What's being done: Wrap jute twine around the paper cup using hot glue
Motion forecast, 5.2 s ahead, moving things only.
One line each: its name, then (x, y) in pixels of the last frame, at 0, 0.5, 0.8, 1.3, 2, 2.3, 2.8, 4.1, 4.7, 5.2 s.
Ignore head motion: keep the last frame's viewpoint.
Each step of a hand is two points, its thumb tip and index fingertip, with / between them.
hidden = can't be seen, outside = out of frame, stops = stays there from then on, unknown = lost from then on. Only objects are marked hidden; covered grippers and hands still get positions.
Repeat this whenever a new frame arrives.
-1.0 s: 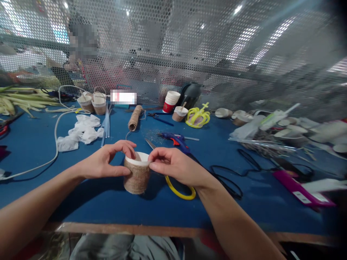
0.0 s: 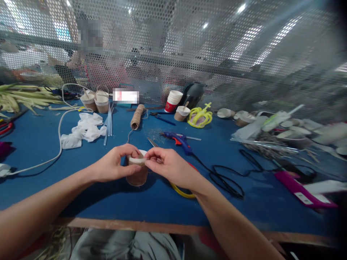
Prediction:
twine-wrapped paper cup: (137, 171) (136, 172) (138, 156) (139, 153) (140, 159) stops
blue hot glue gun: (179, 140) (179, 140) (179, 140) (179, 140) (185, 129) (175, 145) (171, 154) stops
jute twine strand: (145, 162) (142, 163) (149, 159) (157, 161) stops
left hand: (140, 167)/(138, 165) (138, 166)/(136, 166) (136, 151)/(132, 154) (134, 150)/(129, 152) (136, 157)/(131, 159) (135, 152)/(130, 156) stops
right hand: (145, 162)/(144, 163) (143, 163)/(141, 164) (148, 162)/(147, 158) (174, 137)/(174, 144) (174, 140)/(175, 142) (164, 155)/(160, 155) (165, 162)/(162, 164) (167, 167)/(159, 164) (165, 161)/(167, 169) (166, 164)/(161, 165)

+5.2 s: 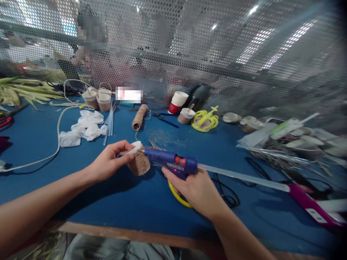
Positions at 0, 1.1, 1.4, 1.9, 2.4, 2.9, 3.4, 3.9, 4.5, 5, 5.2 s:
right hand: (168, 170)/(161, 170) (167, 166)/(176, 178) (164, 168)/(173, 179) (167, 164)/(180, 181) (166, 166)/(177, 180) (166, 165)/(175, 178) (165, 169)/(172, 179) (163, 171)/(172, 185) (167, 165)/(179, 181) (168, 175)/(159, 174) (170, 178)/(158, 175)

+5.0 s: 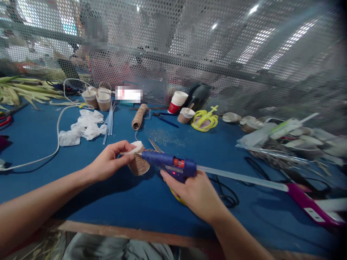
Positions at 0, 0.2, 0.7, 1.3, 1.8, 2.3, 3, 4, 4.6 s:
twine-wrapped paper cup: (139, 160) (138, 160) (139, 160) (139, 158) (135, 160) (134, 160) (137, 171) (135, 186) (138, 170)
blue hot glue gun: (172, 164) (172, 165) (176, 156) (190, 142) (179, 135) (178, 142) stops
jute twine strand: (157, 165) (157, 165) (157, 165) (157, 165) (157, 165) (152, 159) (152, 159) (151, 165) (149, 162)
left hand: (136, 155)/(130, 158) (136, 155)/(130, 159) (136, 155)/(129, 159) (131, 153)/(125, 155) (130, 156)/(124, 159) (131, 156)/(124, 158) (136, 164)/(129, 168) (127, 171)/(125, 170) (137, 171)/(137, 162)
right hand: (168, 174)/(159, 173) (170, 177)/(157, 174) (166, 163)/(177, 176) (179, 148)/(178, 151) (176, 137)/(176, 136) (148, 157)/(151, 153) (153, 157)/(155, 163) (150, 164)/(149, 165) (148, 163)/(150, 166)

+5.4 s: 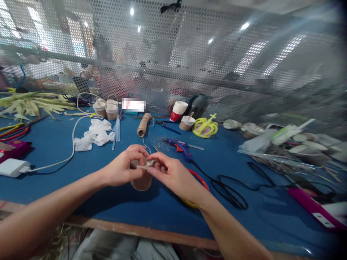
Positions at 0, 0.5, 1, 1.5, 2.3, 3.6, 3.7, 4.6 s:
twine-wrapped paper cup: (142, 176) (145, 157) (144, 160) stops
blue hot glue gun: (181, 147) (181, 147) (187, 145) (176, 161) (175, 163) (178, 160) stops
jute twine strand: (147, 168) (160, 167) stops
left hand: (145, 170)/(141, 172) (142, 157)/(138, 159) stops
right hand: (148, 169)/(146, 164) (181, 144)/(182, 142) (174, 150)/(176, 154) (168, 169)/(175, 181) (168, 170)/(166, 173) (171, 166)/(178, 179) (171, 167)/(179, 181) (170, 166)/(177, 178)

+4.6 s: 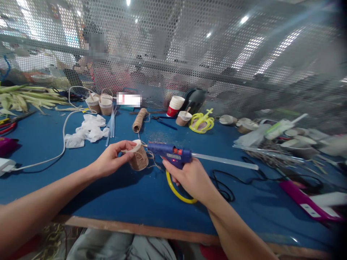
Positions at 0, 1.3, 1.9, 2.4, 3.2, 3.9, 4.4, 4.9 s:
twine-wrapped paper cup: (138, 156) (139, 156) (138, 155) (135, 155) (134, 159) (140, 173) (141, 182) (136, 190)
blue hot glue gun: (172, 154) (172, 156) (173, 150) (180, 136) (178, 143) stops
jute twine strand: (153, 164) (153, 164) (153, 164) (153, 164) (145, 155) (151, 157) (155, 160) (154, 168)
left hand: (135, 153)/(130, 156) (136, 152)/(130, 156) (135, 151)/(130, 154) (130, 149)/(125, 153) (132, 155)/(128, 158) (136, 164)/(130, 169) (129, 170)/(127, 171) (124, 172)/(122, 172)
right hand: (165, 161)/(171, 173) (163, 164)/(174, 179) (164, 156)/(170, 168) (177, 138)/(177, 143) (148, 155)/(147, 160) (151, 158)/(155, 164) (152, 158)/(153, 157) (151, 166)/(145, 165)

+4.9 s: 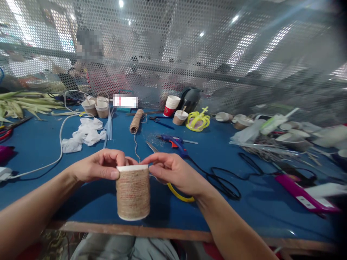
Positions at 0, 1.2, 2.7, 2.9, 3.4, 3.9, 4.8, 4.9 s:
twine-wrapped paper cup: (133, 192) (137, 176) (136, 161) (136, 156) stops
blue hot glue gun: (175, 143) (175, 143) (175, 145) (172, 153) (167, 160) (168, 159) (166, 161) (165, 162)
jute twine strand: (150, 170) (142, 169) (154, 182) stops
left hand: (120, 175)/(119, 175) (140, 172)/(135, 175) (133, 157)/(128, 160) (134, 153)/(128, 157) stops
right hand: (147, 168)/(142, 167) (145, 170)/(141, 172) (164, 153)/(162, 155) (161, 161)/(165, 170) (159, 165)/(156, 167) stops

